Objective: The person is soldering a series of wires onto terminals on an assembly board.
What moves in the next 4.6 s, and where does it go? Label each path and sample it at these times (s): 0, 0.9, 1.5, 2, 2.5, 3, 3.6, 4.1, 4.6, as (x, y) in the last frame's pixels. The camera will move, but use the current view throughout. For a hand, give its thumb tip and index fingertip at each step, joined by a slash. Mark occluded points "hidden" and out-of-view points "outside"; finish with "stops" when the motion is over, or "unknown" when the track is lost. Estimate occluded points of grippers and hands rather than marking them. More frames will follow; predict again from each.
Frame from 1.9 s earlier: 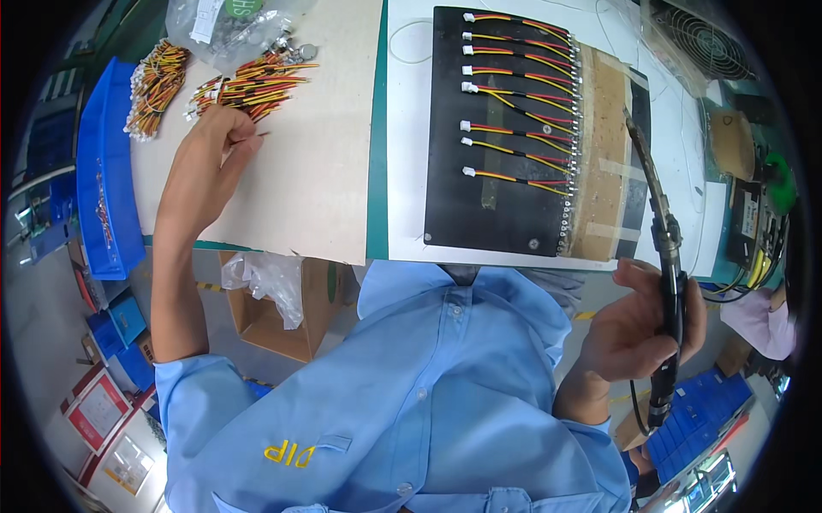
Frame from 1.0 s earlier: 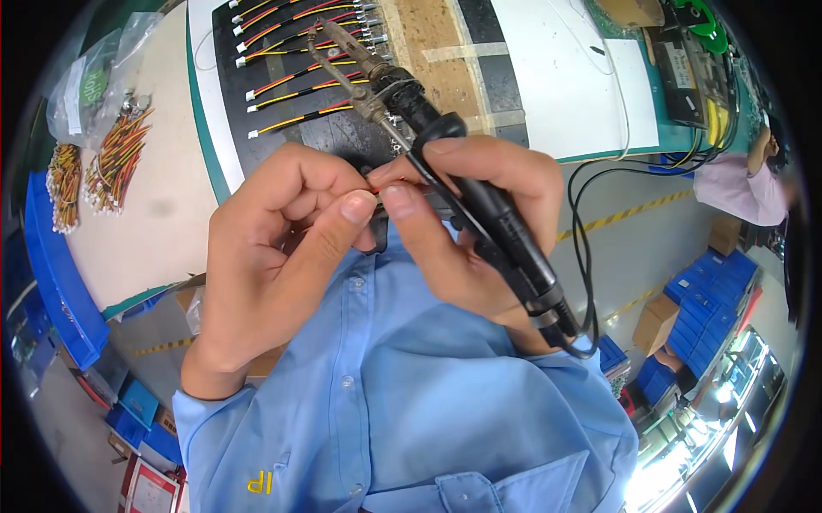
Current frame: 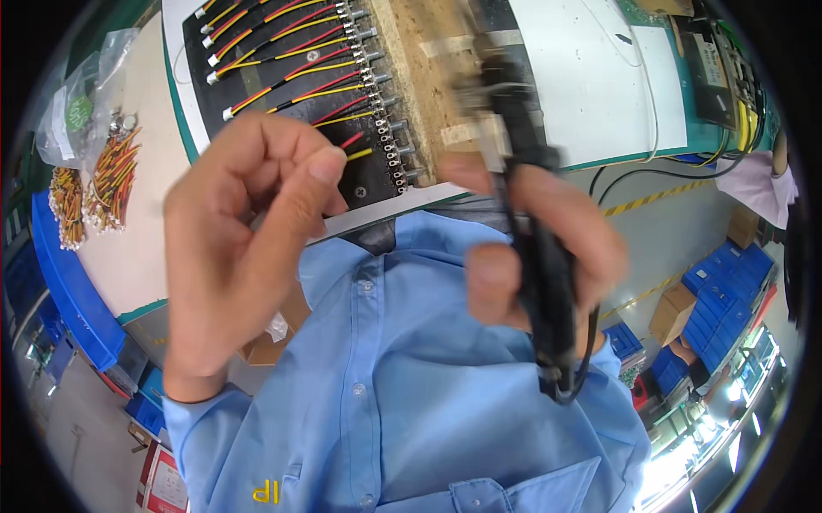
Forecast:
black soldering iron with solder feeder: (524, 160) (495, 232) (505, 240) (492, 231) (538, 246) (548, 210) (729, 108) (506, 224) (499, 216)
red-black-yellow wire with white connector: (347, 151) (361, 135) (364, 136) (365, 137) (363, 138) (357, 135) (361, 135) (368, 138) (368, 136)
left hand: (331, 158)/(327, 169) (357, 125)/(343, 154) (366, 118)/(351, 143) (339, 137)/(323, 162) (349, 130)/(335, 154) (346, 131)/(332, 156) (353, 132)/(340, 155) (367, 128)/(352, 152) (355, 131)/(339, 156)
right hand: (446, 250)/(526, 160) (508, 404)/(540, 256) (548, 411)/(566, 267) (531, 402)/(550, 253) (566, 413)/(606, 290) (555, 294)/(570, 218) (736, 111)/(737, 94) (562, 381)/(566, 241) (556, 385)/(546, 242)

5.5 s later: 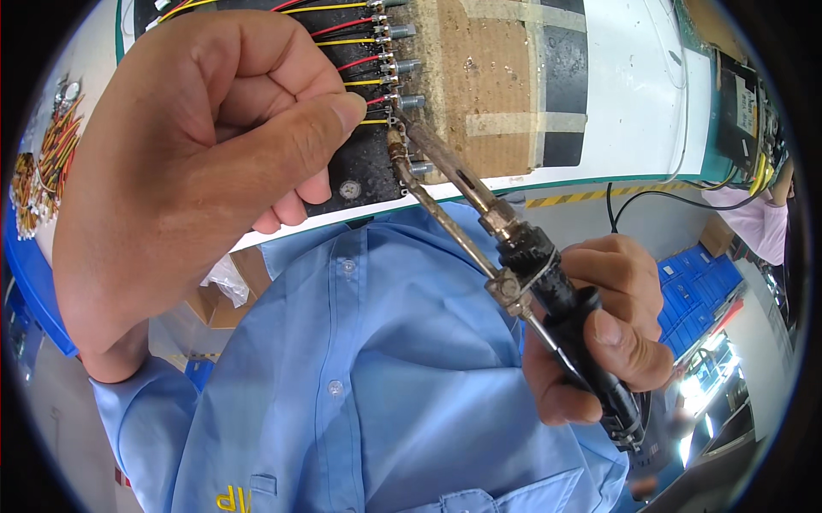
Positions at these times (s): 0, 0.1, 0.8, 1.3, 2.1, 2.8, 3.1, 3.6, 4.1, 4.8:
black soldering iron with solder feeder: (529, 260) (531, 260) (536, 264) (524, 265) (523, 281) (520, 272) (520, 272) (526, 271) (539, 270) (636, 205)
left hand: (365, 93)/(334, 130) (369, 88)/(338, 124) (367, 101)/(342, 135) (334, 105)/(308, 134) (368, 95)/(335, 125) unknown
right hand: (559, 443)/(596, 319) (554, 444)/(596, 320) (560, 443)/(603, 327) (549, 448)/(587, 334) (548, 456)/(587, 345) (545, 442)/(582, 339) (548, 446)/(585, 338) (557, 444)/(593, 332) (569, 445)/(606, 329) (667, 399)/(691, 278)

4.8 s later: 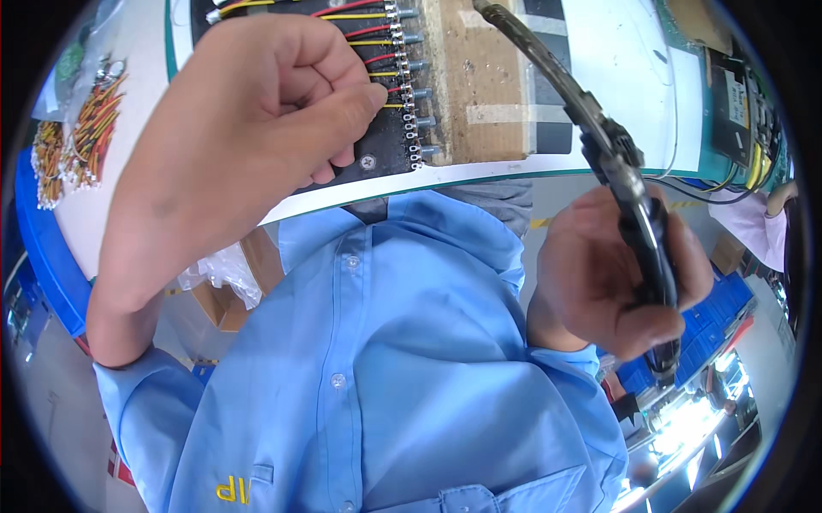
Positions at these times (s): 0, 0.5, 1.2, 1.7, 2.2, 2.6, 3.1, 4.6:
black soldering iron with solder feeder: (619, 173) (644, 202) (621, 190) (444, 156) (499, 153) (512, 182) (494, 176) (616, 208)
red-black-yellow wire with white connector: (387, 99) (306, 104) stops
red-black-yellow wire with white connector: hidden hidden (44, 132) (284, 174) (407, 208) (393, 223) (410, 224) (396, 128)
left hand: (410, 87)/(384, 107) (143, 126)/(130, 95) (52, 140)/(48, 125) (250, 194)/(259, 178) (390, 216)/(380, 204) (375, 178)/(387, 195) (402, 231)/(395, 212) (385, 127)/(364, 141)
right hand: (674, 364)/(677, 231) (673, 358)/(693, 241) (647, 391)/(689, 222) (351, 268)/(439, 119) (422, 213)/(526, 146) (421, 250)/(531, 215) (438, 226)/(517, 184) (581, 327)/(642, 235)

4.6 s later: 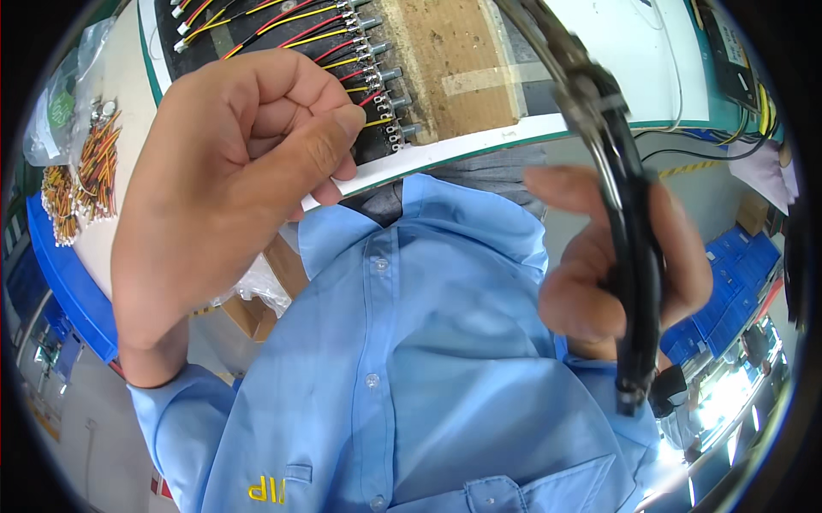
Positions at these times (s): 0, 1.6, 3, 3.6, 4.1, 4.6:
black soldering iron with solder feeder: (616, 160) (506, 221) (531, 240) (510, 232) (517, 235) (525, 243)
right hand: (594, 304)/(653, 189) (552, 412)/(570, 257) (573, 421)/(602, 293) (554, 414)/(571, 279) (563, 418)/(589, 278) (565, 419)/(584, 285)

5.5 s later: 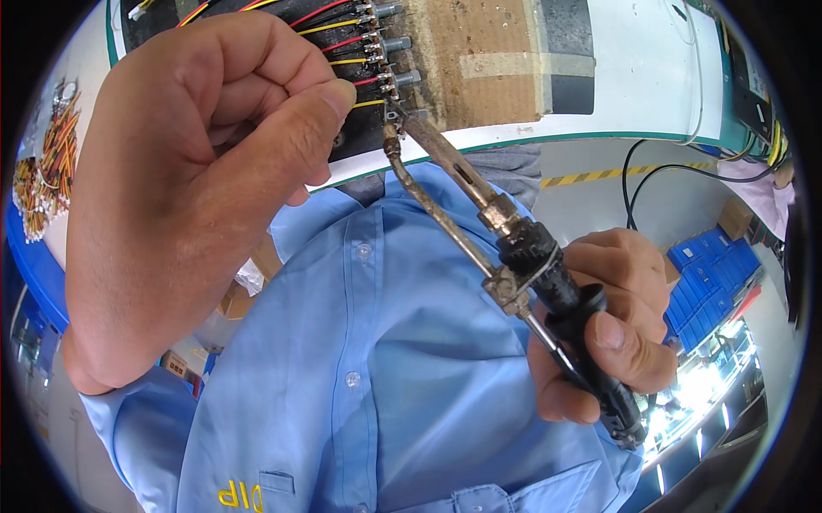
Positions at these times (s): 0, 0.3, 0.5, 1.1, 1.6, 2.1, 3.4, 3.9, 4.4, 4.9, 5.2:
black soldering iron with solder feeder: (533, 256) (534, 255) (533, 255) (540, 259) (540, 270) (610, 216) (597, 254) (503, 277) (502, 271) (514, 264) (526, 266)
red-black-yellow wire with white connector: (356, 95) (358, 95) (360, 93) (363, 90) (368, 88) (369, 88) (393, 81) (333, 112) (328, 113) (335, 107) (336, 109)
left hand: (351, 89)/(326, 111) (348, 96)/(326, 117) (355, 81)/(333, 106) (338, 93)/(314, 116) (342, 90)/(319, 117) (349, 85)/(333, 110) (364, 97)/(347, 109) (301, 124)/(285, 144) (320, 105)/(298, 128) (312, 107)/(293, 127) (308, 112)/(286, 135)
right hand: (567, 441)/(603, 322) (569, 444)/(613, 321) (569, 442)/(610, 324) (571, 445)/(612, 333) (573, 452)/(610, 340) (601, 368)/(654, 257) (608, 414)/(673, 314) (526, 456)/(569, 338) (531, 456)/(574, 342) (545, 451)/(589, 336) (561, 455)/(601, 333)

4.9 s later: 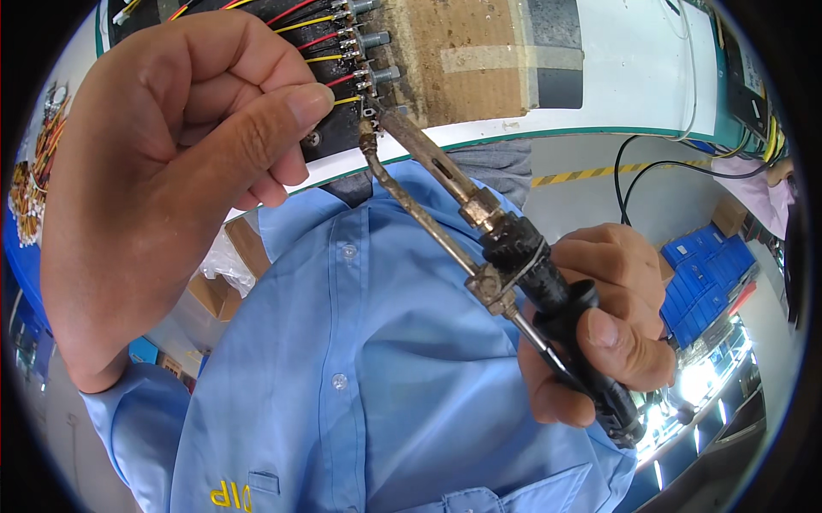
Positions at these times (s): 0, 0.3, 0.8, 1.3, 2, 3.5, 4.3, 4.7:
black soldering iron with solder feeder: (519, 254) (531, 256) (563, 255) (610, 218) (670, 165) (535, 193) (531, 211) (549, 177)
red-black-yellow wire with white connector: (334, 95) (335, 96) (337, 94) (342, 88) (258, 123) stops
red-black-yellow wire with white connector: hidden hidden hidden hidden hidden (404, 273) (413, 266) (425, 244)
right hand: (554, 446)/(599, 325) (570, 449)/(611, 321) (598, 442)/(651, 322) (631, 405)/(677, 282) (691, 322)/(721, 188) (407, 270)/(525, 230) (445, 275)/(473, 279) (458, 232)/(550, 200)

